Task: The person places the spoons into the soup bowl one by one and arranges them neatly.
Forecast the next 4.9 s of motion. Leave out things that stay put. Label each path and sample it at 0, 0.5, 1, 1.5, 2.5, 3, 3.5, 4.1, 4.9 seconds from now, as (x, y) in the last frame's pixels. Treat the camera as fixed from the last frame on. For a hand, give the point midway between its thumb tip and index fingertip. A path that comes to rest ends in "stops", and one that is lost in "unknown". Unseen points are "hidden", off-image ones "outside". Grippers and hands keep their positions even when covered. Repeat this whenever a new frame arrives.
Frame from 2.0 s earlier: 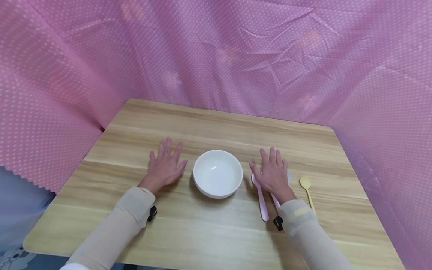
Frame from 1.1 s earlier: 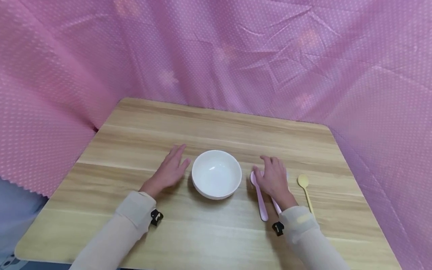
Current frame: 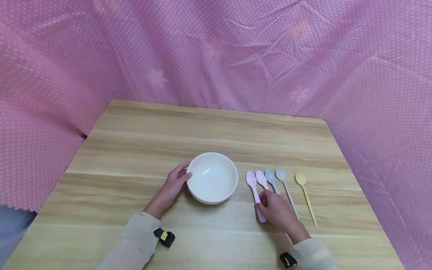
pink plastic spoon: (256, 196) (253, 189) (260, 176) (263, 170) (255, 169) (241, 175) (231, 177) (224, 179) (223, 179)
right hand: (255, 202) (255, 195) (264, 176) (269, 170) (260, 169) (247, 173) (237, 174) (229, 175) (229, 174)

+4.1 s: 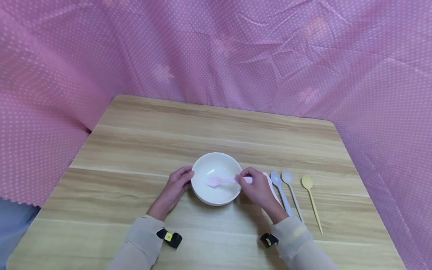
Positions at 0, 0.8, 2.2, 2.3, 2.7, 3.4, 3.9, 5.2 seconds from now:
pink plastic spoon: (273, 193) (273, 193) (273, 193) (273, 193) (273, 193) (278, 198) (274, 195) (278, 180)
right hand: (235, 177) (236, 176) (269, 199) (271, 200) (279, 204) (276, 206) (274, 206) (283, 184)

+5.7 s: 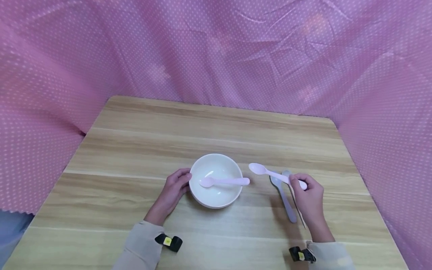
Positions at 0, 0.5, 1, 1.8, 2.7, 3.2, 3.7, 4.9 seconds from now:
pink plastic spoon: (278, 176) (268, 176) (248, 184) (233, 185) (226, 187) stops
right hand: (287, 177) (279, 178) (258, 183) (242, 184) (234, 186) (232, 187) (232, 186) (248, 187)

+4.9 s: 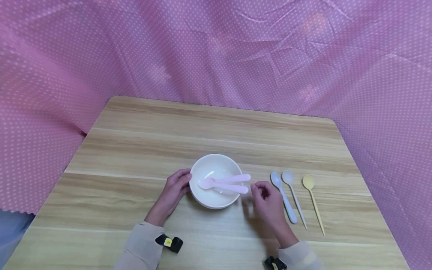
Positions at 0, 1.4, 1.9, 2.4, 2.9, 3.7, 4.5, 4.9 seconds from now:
blue thick-handled plastic spoon: (284, 197) (284, 197) (284, 197) (283, 197) (282, 196) (281, 193) (286, 188) (287, 187)
right hand: (249, 186) (280, 200) (284, 207) (284, 209) (283, 209) (284, 204) (291, 195) (292, 192)

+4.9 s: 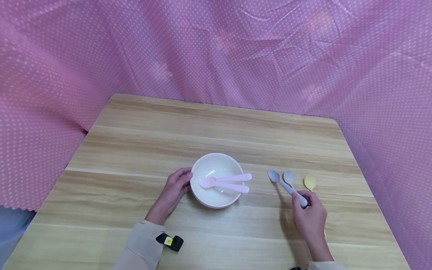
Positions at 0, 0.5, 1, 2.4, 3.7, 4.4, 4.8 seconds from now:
blue thick-handled plastic spoon: (288, 188) (285, 187) (282, 184) (268, 179) (239, 186) (231, 188) (228, 188)
right hand: (293, 193) (292, 191) (291, 189) (278, 184) (249, 188) (240, 190) (236, 191)

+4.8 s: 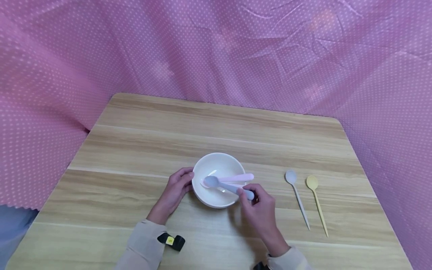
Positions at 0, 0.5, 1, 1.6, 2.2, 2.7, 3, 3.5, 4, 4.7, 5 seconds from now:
right hand: (238, 191) (235, 193) (233, 194) (235, 192) (236, 192) (244, 193) (251, 195) (259, 196) (268, 198) (284, 201) (291, 206)

